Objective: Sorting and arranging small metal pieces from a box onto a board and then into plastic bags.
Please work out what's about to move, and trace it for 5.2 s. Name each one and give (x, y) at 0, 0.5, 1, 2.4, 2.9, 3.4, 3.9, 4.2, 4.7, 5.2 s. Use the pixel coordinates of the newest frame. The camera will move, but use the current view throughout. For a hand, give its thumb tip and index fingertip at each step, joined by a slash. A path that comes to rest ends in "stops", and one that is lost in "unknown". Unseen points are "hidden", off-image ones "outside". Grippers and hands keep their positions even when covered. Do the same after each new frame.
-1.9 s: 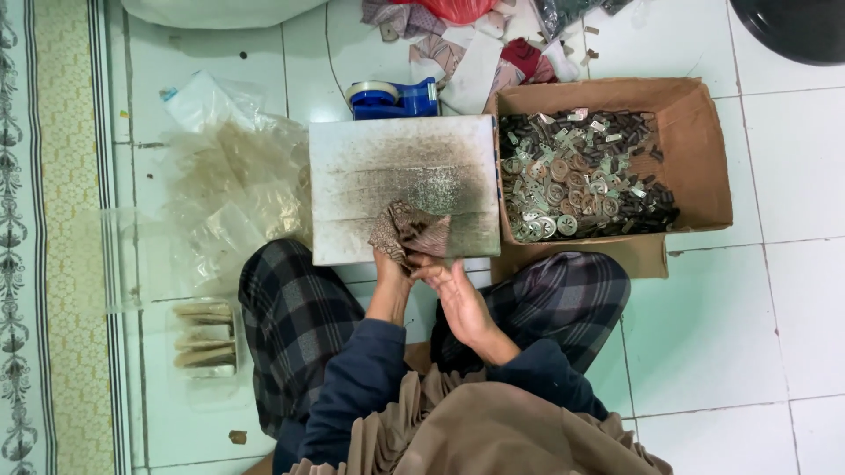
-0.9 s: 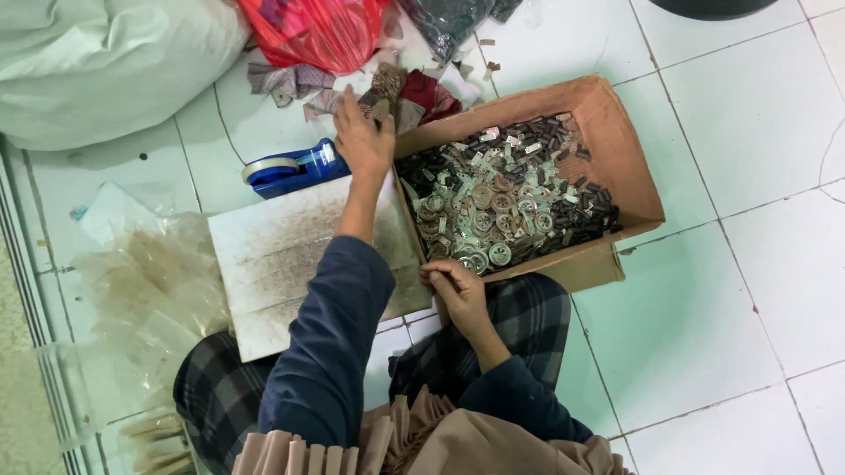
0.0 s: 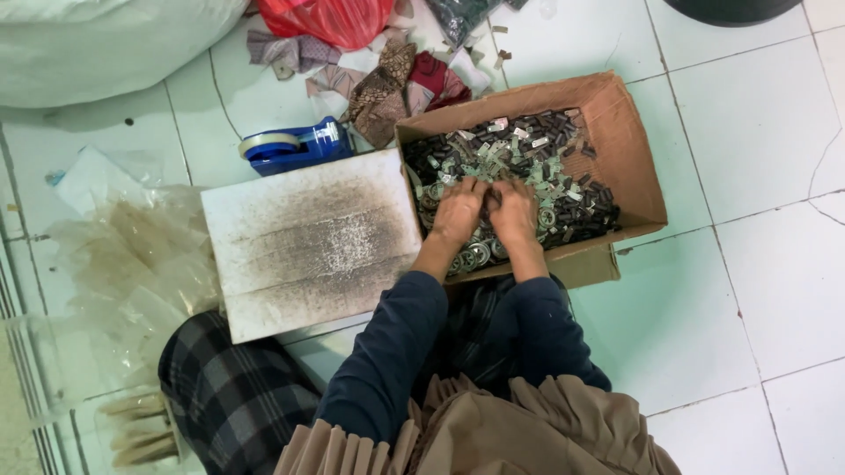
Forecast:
round metal disc: hidden (430, 201) (301, 206) (316, 208) stops
round metal disc: hidden hidden hidden hidden hidden hidden (381, 215) (348, 203) (345, 197) (345, 197)
left hand: (476, 202)/(485, 186) (425, 213)/(426, 193) (294, 212)/(285, 196) (466, 225)/(465, 203) (461, 223)/(473, 212) (453, 220)/(469, 206) (374, 230)/(376, 208) (340, 232)/(336, 209) (430, 229)/(438, 207) (475, 237)/(476, 215)
right hand: (490, 200)/(495, 190) (436, 201)/(439, 194) (306, 202)/(313, 193) (473, 217)/(478, 211) (492, 223)/(495, 211) (475, 235)/(477, 226) (391, 210)/(391, 200) (354, 198)/(353, 191) (451, 191)/(450, 183) (488, 224)/(490, 209)

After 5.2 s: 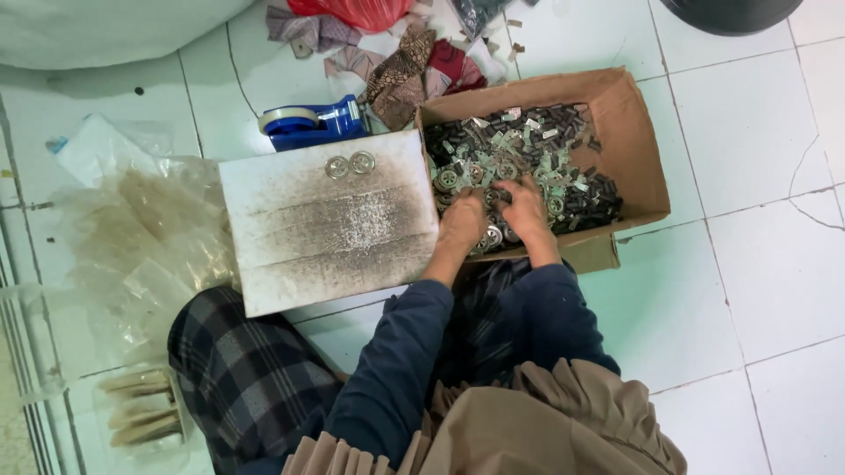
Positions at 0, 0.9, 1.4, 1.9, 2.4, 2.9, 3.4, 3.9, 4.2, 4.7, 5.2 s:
round metal disc: hidden (495, 186) (353, 190) (346, 189) (352, 193) stops
left hand: (481, 214)/(482, 193) (486, 191)/(489, 183) (341, 198)/(337, 191) (337, 193)/(328, 183) (474, 208)/(476, 194) (472, 205)/(476, 194) (365, 218)/(372, 196) (376, 211)/(370, 192) (497, 212)/(499, 201) (509, 231)/(501, 217) (496, 223)/(495, 195)
right hand: (494, 200)/(497, 186) (504, 185)/(504, 179) (359, 185)/(360, 178) (355, 181)/(361, 170) (490, 198)/(499, 189) (488, 196)/(485, 189) (386, 188)/(387, 177) (387, 177)/(387, 163) (508, 189)/(508, 177) (517, 218)/(513, 201) (503, 201)/(511, 195)

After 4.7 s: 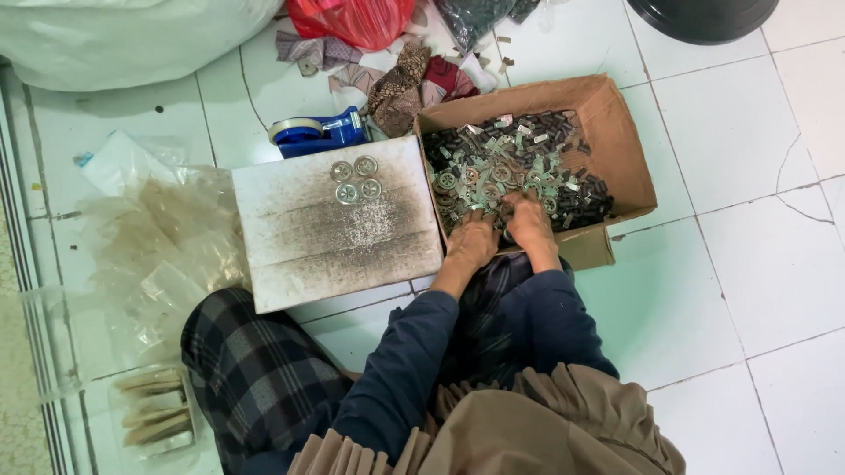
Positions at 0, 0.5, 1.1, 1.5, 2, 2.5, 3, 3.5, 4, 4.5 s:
round copper-toned metal disc: hidden (493, 199) (347, 222) (356, 221) stops
round metal disc: hidden hidden hidden hidden hidden (500, 186) (379, 213) (379, 217) stops
left hand: (501, 232)/(493, 219) (484, 221)/(482, 194) (344, 248)/(338, 226) (426, 217)/(436, 197) (476, 235)/(478, 220) (480, 213)/(491, 194) (368, 239)/(373, 225) (411, 225)/(411, 210) (477, 231)/(475, 217) (478, 227)/(478, 220)
right hand: (507, 218)/(503, 203) (492, 201)/(499, 196) (338, 226)/(344, 208) (440, 187)/(441, 180) (490, 202)/(497, 184) (499, 191)/(499, 181) (377, 218)/(377, 204) (423, 198)/(420, 189) (489, 198)/(489, 184) (492, 203)/(497, 191)

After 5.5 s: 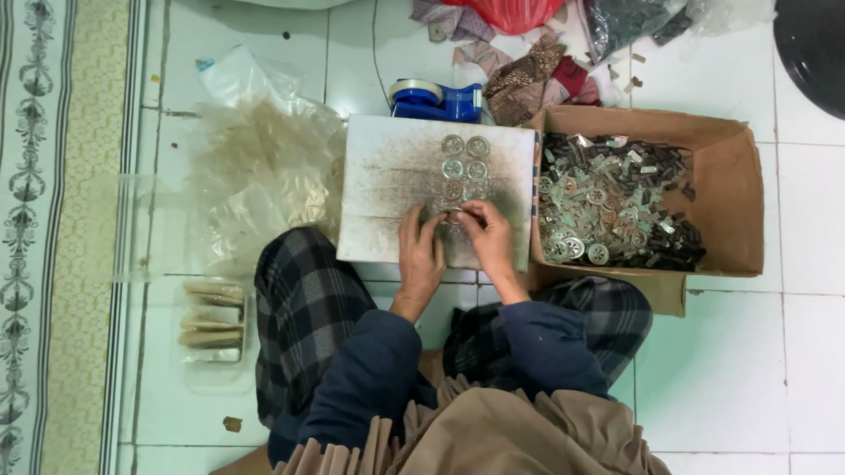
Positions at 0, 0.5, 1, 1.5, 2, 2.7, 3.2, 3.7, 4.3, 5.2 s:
round metal disc: hidden hidden hidden (593, 202) (548, 206) (487, 213) (487, 223) stops
round metal disc: hidden hidden hidden hidden hidden hidden hidden hidden (598, 225) (520, 229)
left hand: (436, 234)/(445, 214) (455, 228)/(469, 212) (562, 238)/(571, 221) (569, 233)/(576, 213) (526, 231)/(547, 216) (495, 228)/(500, 212) (575, 239)/(577, 222) (581, 232)/(591, 216) (591, 229)/(598, 212) (486, 254)/(501, 239)
right hand: (456, 217)/(460, 207) (481, 204)/(484, 197) (623, 200)/(625, 194) (589, 208)/(595, 200) (551, 209)/(558, 198) (515, 207)/(516, 197) (605, 197)/(616, 186) (600, 209)/(604, 199) (608, 229)/(618, 211) (525, 228)/(532, 211)

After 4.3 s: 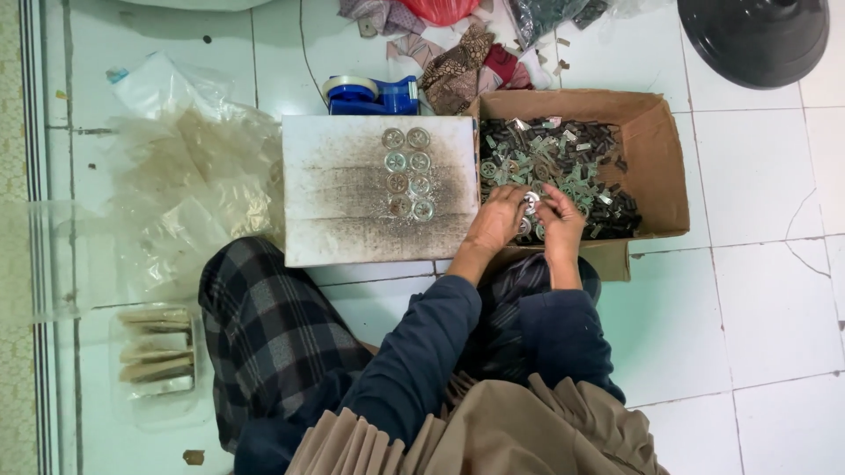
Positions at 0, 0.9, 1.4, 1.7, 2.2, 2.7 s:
round metal disc: (531, 202) (456, 211) (395, 230) (402, 232) stops
left hand: (524, 205)/(529, 189) (425, 239)/(437, 222) (391, 246)/(391, 234) (467, 231)/(470, 222) (509, 226)/(509, 227) (516, 215)/(517, 201)
right hand: (539, 204)/(546, 186) (460, 210)/(464, 192) (409, 223)/(405, 214) (532, 200)/(535, 188) (524, 228)/(520, 221) (527, 218)/(528, 210)

